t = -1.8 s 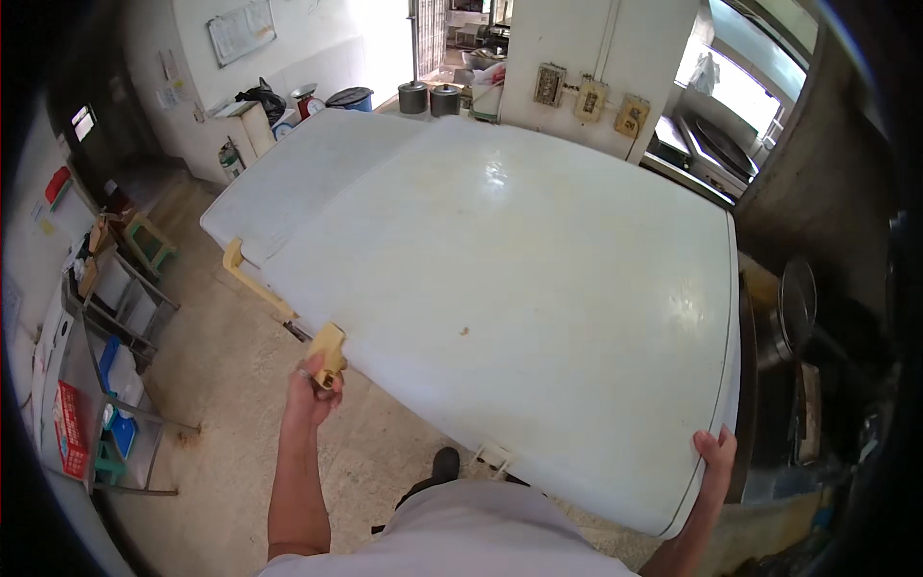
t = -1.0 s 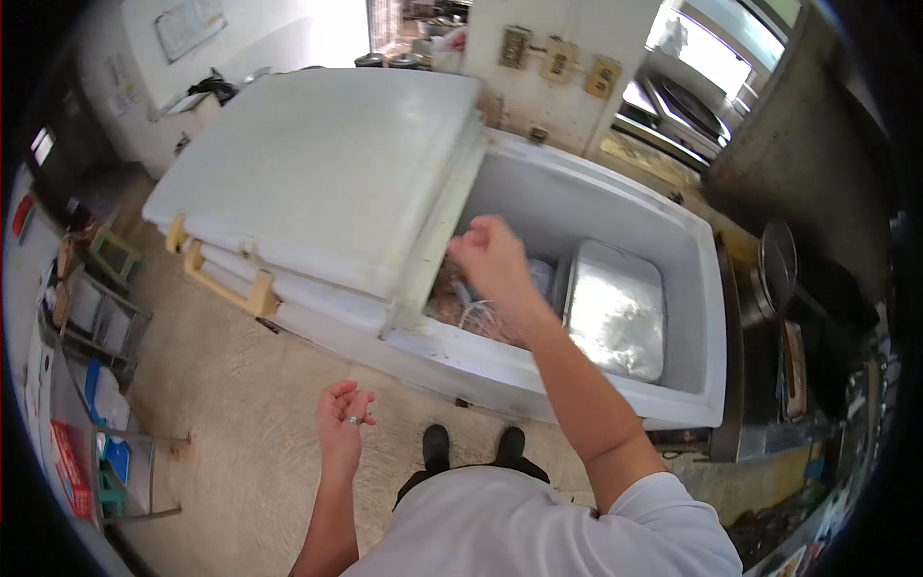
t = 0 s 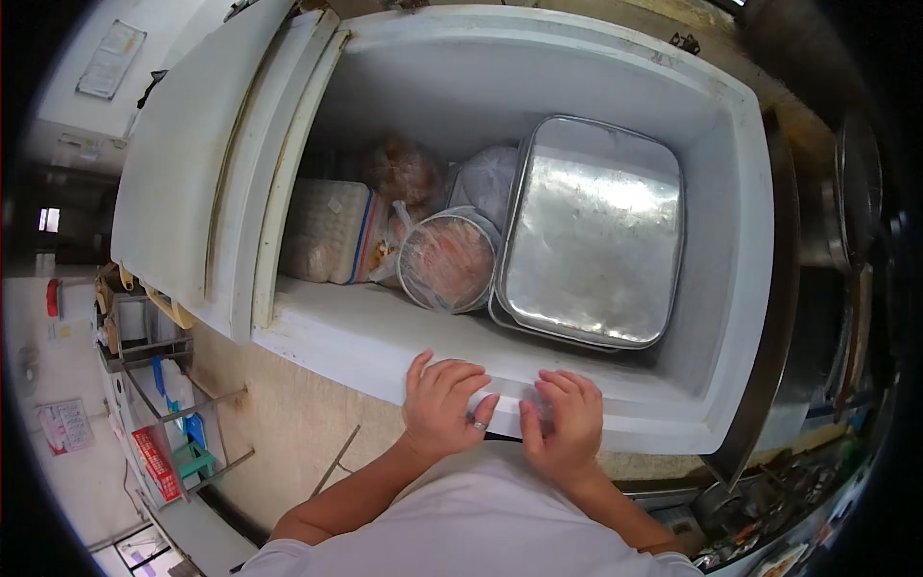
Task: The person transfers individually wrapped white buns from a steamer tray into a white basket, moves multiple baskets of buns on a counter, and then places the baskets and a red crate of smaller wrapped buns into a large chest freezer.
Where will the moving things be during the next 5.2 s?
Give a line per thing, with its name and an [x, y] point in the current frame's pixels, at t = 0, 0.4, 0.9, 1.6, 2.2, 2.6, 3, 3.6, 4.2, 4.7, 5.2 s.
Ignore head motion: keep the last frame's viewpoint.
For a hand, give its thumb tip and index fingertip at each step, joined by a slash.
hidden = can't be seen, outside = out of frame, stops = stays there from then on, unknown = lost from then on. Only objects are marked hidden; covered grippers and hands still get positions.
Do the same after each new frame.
shiny upturned metal tray: [594, 231] [594, 231] [594, 231] [614, 228] [615, 225] [604, 236] [605, 228] [619, 241] stops
left hand: [492, 395]/[486, 381] [490, 391]/[482, 379] [490, 380]/[480, 365] [537, 241]/[522, 262] [530, 235]/[519, 258] [550, 302]/[569, 269] [556, 317]/[577, 290] [512, 405]/[514, 398] [504, 397]/[505, 397] [590, 558]/[593, 554] outside
right hand: [531, 407]/[543, 386] [528, 411]/[537, 391] [531, 408]/[537, 391] [557, 389]/[567, 382] [558, 387]/[567, 380] [556, 389]/[565, 383] [550, 391]/[556, 389] [558, 389]/[562, 389] [548, 492]/[558, 488] outside outside

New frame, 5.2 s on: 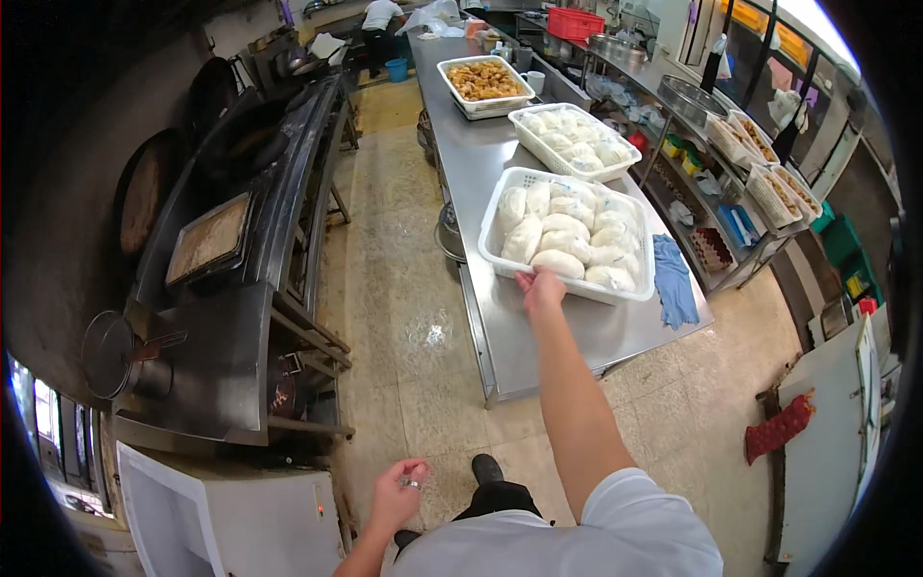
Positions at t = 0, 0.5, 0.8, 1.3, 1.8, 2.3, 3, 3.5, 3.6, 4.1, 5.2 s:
white basket of large wrapped buns: [567, 234] [568, 342] [550, 376] [301, 443] [158, 562] [187, 547] [189, 532] stops
left hand: [424, 467]/[426, 463] [467, 339]/[461, 340] [457, 372]/[455, 383] [248, 481]/[262, 487] outside outside [207, 574]/[217, 576] outside outside outside outside
right hand: [540, 263]/[537, 265] [617, 403]/[616, 386] [621, 419]/[618, 402] [431, 418]/[417, 404] [163, 510]/[163, 506] [188, 517]/[190, 509] [208, 564]/[198, 554] outside/[205, 572] outside outside outside

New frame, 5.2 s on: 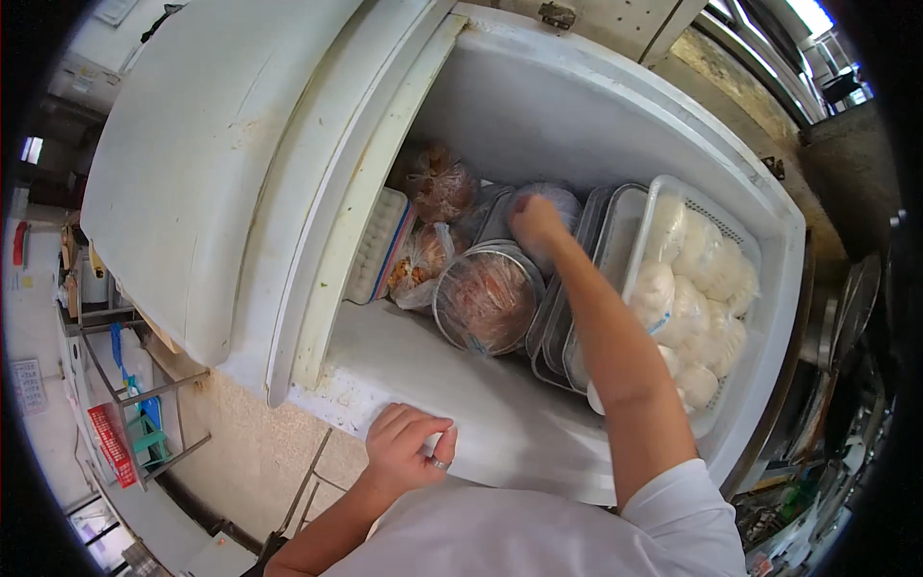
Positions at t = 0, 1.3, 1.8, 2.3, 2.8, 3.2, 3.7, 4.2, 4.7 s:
bluish-white plastic bag of food: [551, 216] [544, 214] [543, 209] [409, 307] hidden hidden hidden hidden hidden
left hand: [447, 426]/[443, 426] [455, 446]/[449, 440] [453, 437]/[449, 429] [354, 460]/[349, 453] [203, 483]/[203, 476] [197, 490]/[197, 485] [216, 539]/[217, 537] [230, 562]/[231, 561] outside
right hand: [518, 215]/[519, 211] [512, 217]/[511, 210] [512, 215]/[517, 215] [387, 350]/[393, 348] [212, 483]/[202, 473] [193, 489]/[191, 486] [192, 540]/[195, 540] [211, 550]/[214, 549] outside

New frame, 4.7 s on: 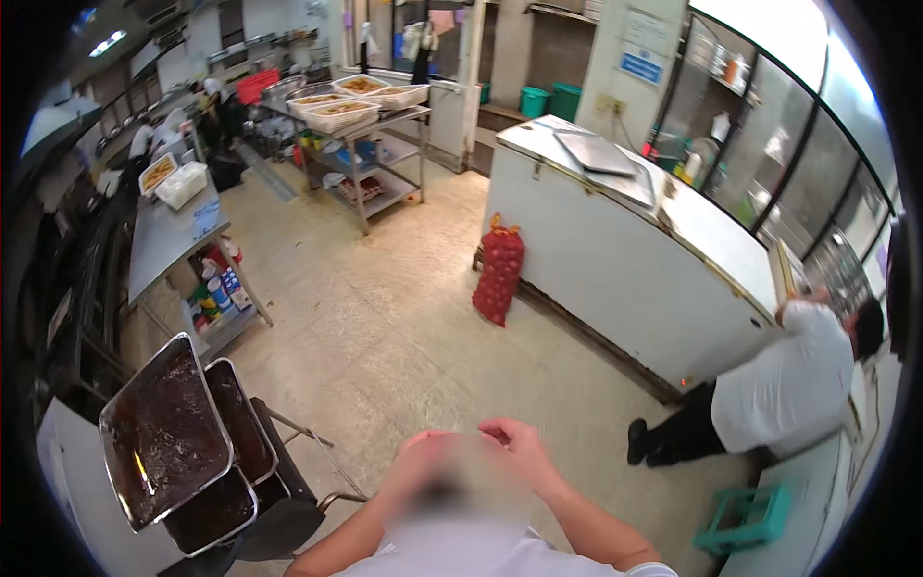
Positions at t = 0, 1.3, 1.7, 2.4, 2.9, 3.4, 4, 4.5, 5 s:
empty aluminium tray: [594, 153] [589, 146] [513, 130] [451, 539] outside hidden hidden hidden hidden
left hand: [447, 442]/[452, 438] [516, 234]/[515, 236] [496, 253]/[493, 254] [462, 568]/[456, 565] outside unknown
right hand: [484, 438]/[483, 431] [594, 162]/[593, 165] [544, 158]/[540, 160] [447, 509]/[454, 511] outside unknown

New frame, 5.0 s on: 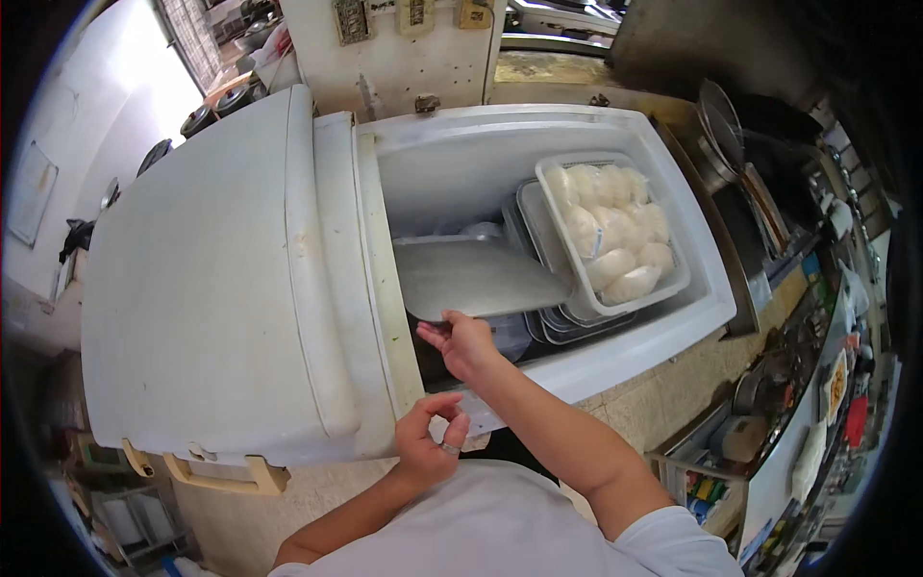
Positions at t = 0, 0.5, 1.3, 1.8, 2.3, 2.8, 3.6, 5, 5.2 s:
empty aluminium tray: [476, 278] [450, 312] [443, 292] [442, 300] outside stops
left hand: [464, 416]/[458, 399] [493, 386]/[483, 376] [492, 390]/[486, 381] [492, 388]/[487, 381] [505, 458]/[502, 457] outside outside unknown
right hand: [447, 310]/[441, 312] [506, 306]/[511, 301] [493, 326]/[481, 303] [500, 347]/[496, 337] [493, 327]/[485, 317] outside outside unknown

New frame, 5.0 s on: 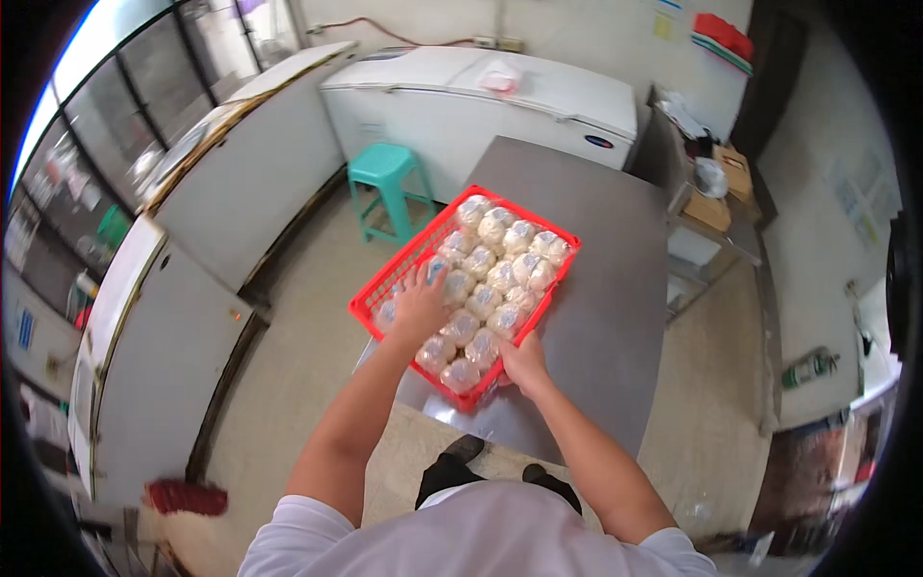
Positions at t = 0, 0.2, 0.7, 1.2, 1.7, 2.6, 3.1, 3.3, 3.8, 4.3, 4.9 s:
red crate of small wrapped buns: [467, 293] [496, 309] [510, 338] [507, 329] [496, 312] [504, 297] [651, 343] [657, 355] [645, 355] [617, 349] [619, 357]
left hand: [452, 301]/[448, 271] [435, 290]/[441, 263] [448, 315]/[447, 298] [470, 276]/[485, 266] [496, 257]/[510, 252] [532, 283]/[548, 283] [644, 306]/[651, 303] [642, 310]/[648, 307] [631, 307]/[632, 302] [608, 314]/[610, 301] [604, 329]/[607, 320]
right hand: [503, 338]/[515, 333] [537, 360]/[550, 351] [557, 404]/[568, 406] [492, 398]/[495, 402] [429, 363]/[432, 367] [415, 332]/[416, 338] [675, 401]/[679, 410] [699, 393]/[701, 398] [691, 372]/[689, 378] [626, 378]/[626, 384] [605, 389]/[625, 398]

